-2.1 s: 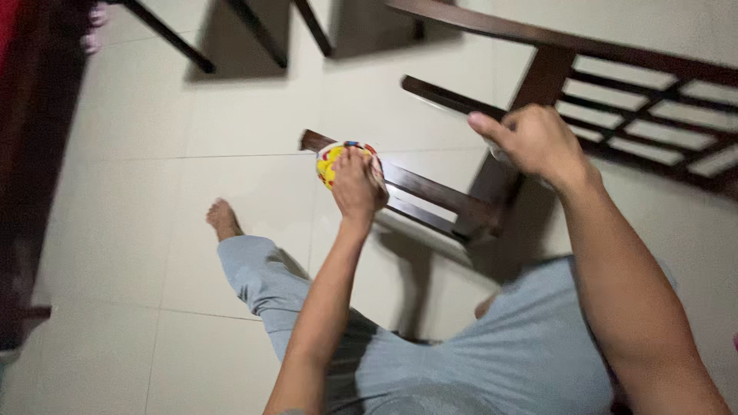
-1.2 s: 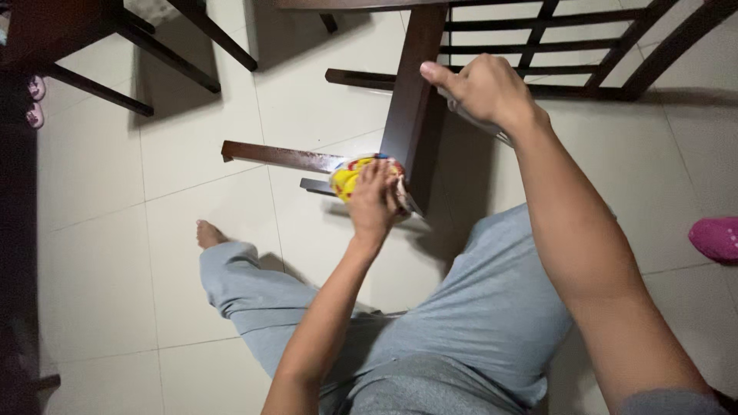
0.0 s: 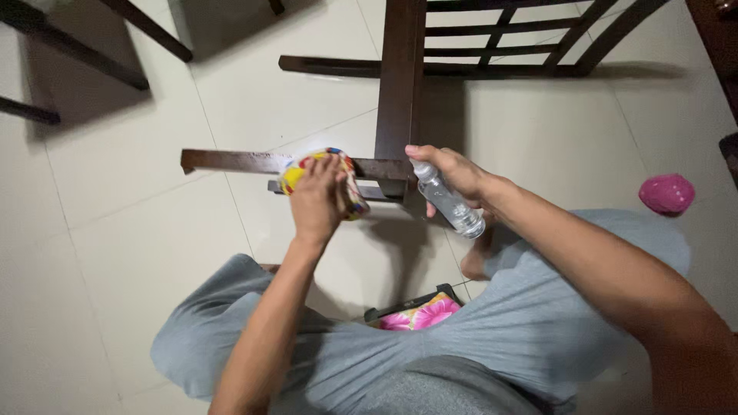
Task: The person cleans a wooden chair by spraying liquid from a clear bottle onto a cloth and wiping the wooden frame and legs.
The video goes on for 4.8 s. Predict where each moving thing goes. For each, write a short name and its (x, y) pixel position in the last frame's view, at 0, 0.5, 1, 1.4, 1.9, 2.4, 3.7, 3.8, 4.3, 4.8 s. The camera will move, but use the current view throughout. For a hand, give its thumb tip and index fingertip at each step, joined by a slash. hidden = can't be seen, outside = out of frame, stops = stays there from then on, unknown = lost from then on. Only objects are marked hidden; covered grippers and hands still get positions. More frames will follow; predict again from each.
round yellow patterned cloth pad: (322, 179) (323, 174) (317, 176) (330, 177) (334, 172) (332, 170) (334, 177) (334, 178) (337, 179) (343, 177)
clear spray bottle: (447, 201) (415, 211) (399, 219) (419, 196) (420, 197) (420, 195) (435, 169) (434, 167) (433, 159) (435, 152)
dark wooden slat-back chair: (401, 75) (380, 83) (376, 78) (388, 79) stops
left hand: (340, 173)/(337, 155) (333, 163)/(330, 154) (324, 167)/(324, 165) (339, 170)/(338, 165) (342, 168)/(346, 166) (341, 167)/(343, 162) (337, 167)/(339, 159) (338, 167)/(340, 159) (348, 183)/(349, 174) (376, 168)/(368, 149)
right hand: (414, 148)/(421, 181) (402, 149)/(390, 168) (379, 161)/(365, 176) (385, 143)/(393, 180) (376, 146)/(390, 179) (376, 143)/(388, 172) (398, 111)/(406, 143) (399, 109)/(406, 140) (404, 95)/(408, 128) (405, 89)/(408, 124)

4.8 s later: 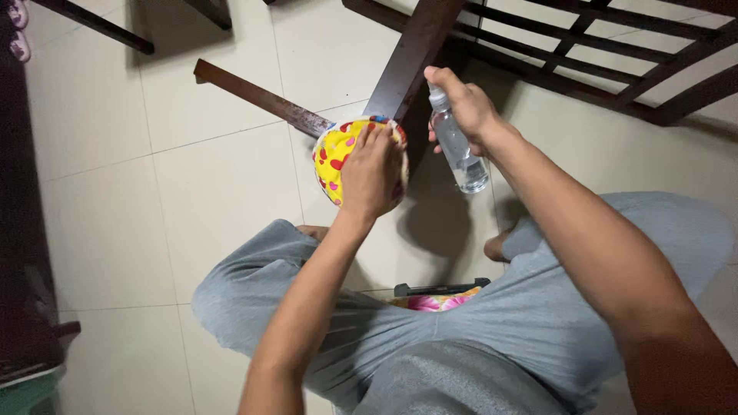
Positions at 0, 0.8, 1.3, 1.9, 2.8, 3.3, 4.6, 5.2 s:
round yellow patterned cloth pad: (359, 161) (351, 174) (350, 189) (351, 178) (354, 164) (354, 166) (322, 159) (329, 159)
clear spray bottle: (458, 143) (460, 141) (467, 139) (463, 133) (522, 55) (532, 27) (565, 109) (535, 94)
dark wooden slat-back chair: (415, 58) (415, 58) (415, 58) (415, 58) (408, 59) (410, 58) (429, 91) (430, 95)
left hand: (394, 154)/(387, 134) (376, 184)/(369, 152) (367, 198)/(368, 176) (380, 171)/(373, 152) (396, 136)/(393, 119) (395, 139)/(391, 119) (367, 154)/(370, 148) (375, 164)/(378, 149)
right hand: (431, 72)/(432, 110) (445, 64)/(436, 110) (454, 65)/(443, 104) (448, 58)/(439, 97) (524, 17)/outside outside (548, 77)/(543, 95) (497, 52)/(534, 72)

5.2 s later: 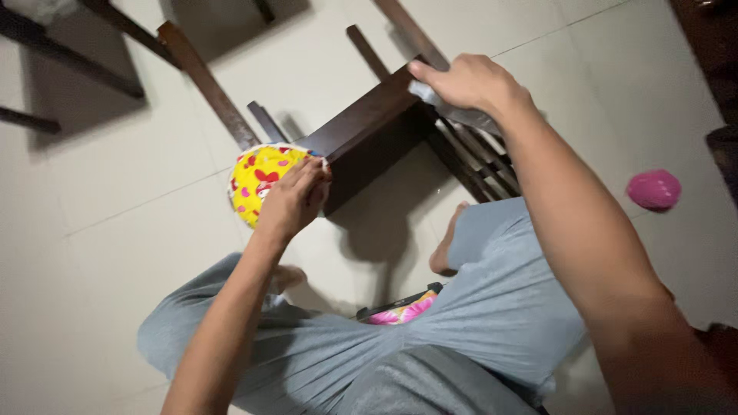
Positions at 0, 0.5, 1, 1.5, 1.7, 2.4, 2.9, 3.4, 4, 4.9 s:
round yellow patterned cloth pad: (277, 186) (301, 181) (296, 180) (297, 184) (298, 187) (295, 188) (296, 187) (295, 187) (341, 165) (291, 203)
clear spray bottle: (459, 112) (416, 186) (407, 187) (407, 190) (406, 191) (412, 187) (425, 182) (432, 174) (462, 142) (486, 125)
dark wooden slat-back chair: (366, 119) (387, 120) stops
left hand: (323, 186)/(324, 172) (345, 191)/(345, 171) (343, 188)/(342, 167) (338, 184)/(340, 160) (340, 184)/(341, 161) (340, 182)/(339, 163) (339, 183)/(340, 163) (339, 182)/(339, 163) (380, 165)/(385, 138) (333, 203)/(331, 184)
right hand: (419, 78)/(456, 94) (379, 127)/(384, 173) (382, 128)/(384, 166) (376, 135)/(383, 170) (373, 138)/(383, 169) (382, 132)/(390, 165) (393, 124)/(399, 153) (403, 116)/(407, 140) (437, 66)/(434, 114) (448, 53)/(451, 97)

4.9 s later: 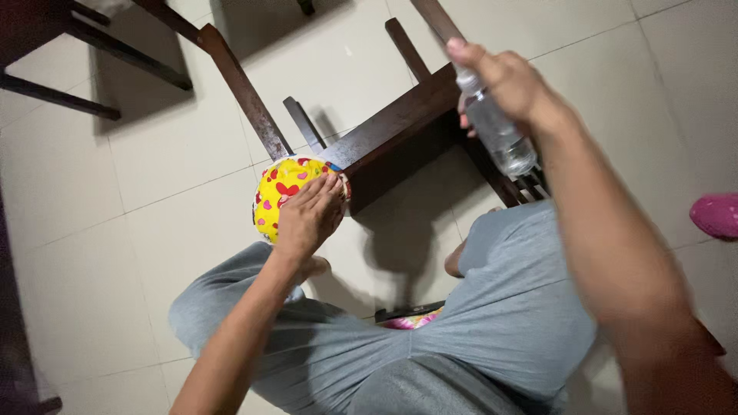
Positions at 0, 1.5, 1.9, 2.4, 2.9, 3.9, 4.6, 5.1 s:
round yellow patterned cloth pad: (300, 199) (295, 189) (336, 159) (349, 150) (350, 150) (349, 151) (351, 149) (423, 119)
clear spray bottle: (495, 122) (499, 118) (487, 138) (464, 153) (459, 160) (480, 147) (499, 132) (529, 116)
left hand: (341, 200)/(339, 182) (326, 206)/(334, 189) (373, 181)/(381, 152) (383, 158)/(395, 132) (384, 158)/(397, 137) (385, 157)/(397, 138) (388, 155)/(398, 138) (473, 128)/(478, 110)
right hand: (453, 47)/(459, 93) (452, 50)/(467, 94) (443, 69)/(445, 84) (422, 89)/(438, 133) (416, 98)/(429, 134) (454, 79)/(465, 95) (488, 49)/(489, 83) (519, 18)/(505, 54)

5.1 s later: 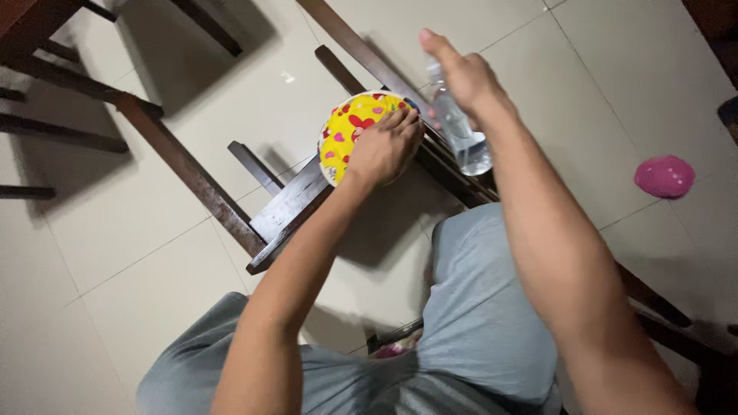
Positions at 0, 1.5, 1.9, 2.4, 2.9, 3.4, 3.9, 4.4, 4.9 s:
round yellow patterned cloth pad: (368, 139) (321, 191) (374, 178) (371, 136) (336, 167) (280, 227) (244, 245) (252, 234) (249, 234)
clear spray bottle: (460, 122) (466, 127) (462, 125) (457, 119) (461, 111) (478, 107) (377, 154) (332, 213) (335, 213)
left hand: (417, 140)/(418, 122) (359, 199)/(367, 175) (396, 182)/(407, 164) (417, 143)/(419, 125) (380, 172)/(381, 155) (328, 237)/(327, 216) (209, 232)/(225, 228) (219, 227)/(234, 220) (218, 227)/(232, 219)
right hand: (425, 37)/(426, 68) (414, 53)/(438, 79) (404, 55)/(439, 83) (409, 61)/(445, 92) (414, 55)/(447, 78) (423, 41)/(453, 78) (318, 96)/(345, 124) (266, 193)/(319, 205) (272, 199)/(326, 204)

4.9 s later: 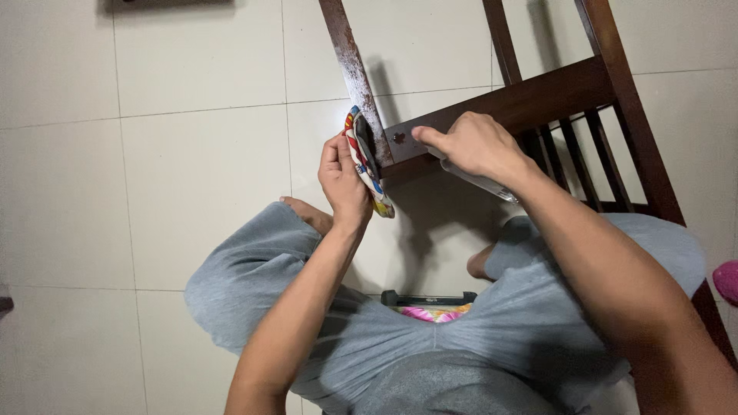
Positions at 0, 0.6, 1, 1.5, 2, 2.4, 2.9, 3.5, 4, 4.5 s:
round yellow patterned cloth pad: (368, 161) (370, 161) (371, 160) (364, 168) (312, 129) (344, 126) (379, 129) (399, 149) (440, 87) (476, 30)
clear spray bottle: (475, 178) (489, 164) (498, 165) (508, 162) (493, 151) (480, 179) (460, 182) (440, 205) (442, 164) (382, 130)
left hand: (341, 140)/(356, 137) (344, 140)/(358, 135) (346, 139)/(360, 136) (388, 157)/(385, 142) (281, 113)/(296, 105) (302, 122)/(309, 101) (316, 116)/(336, 94) (366, 120)/(380, 84) (452, 213)/(361, 119) (402, 170)/(368, 114)
right hand: (416, 135)/(463, 163) (433, 120)/(467, 144) (439, 131)/(486, 155) (449, 113)/(500, 136) (475, 66)/(453, 120) (445, 128)/(423, 136) (474, 81)/(412, 111) (417, 145)/(400, 172) (459, 100)/(420, 100) (504, 38)/outside

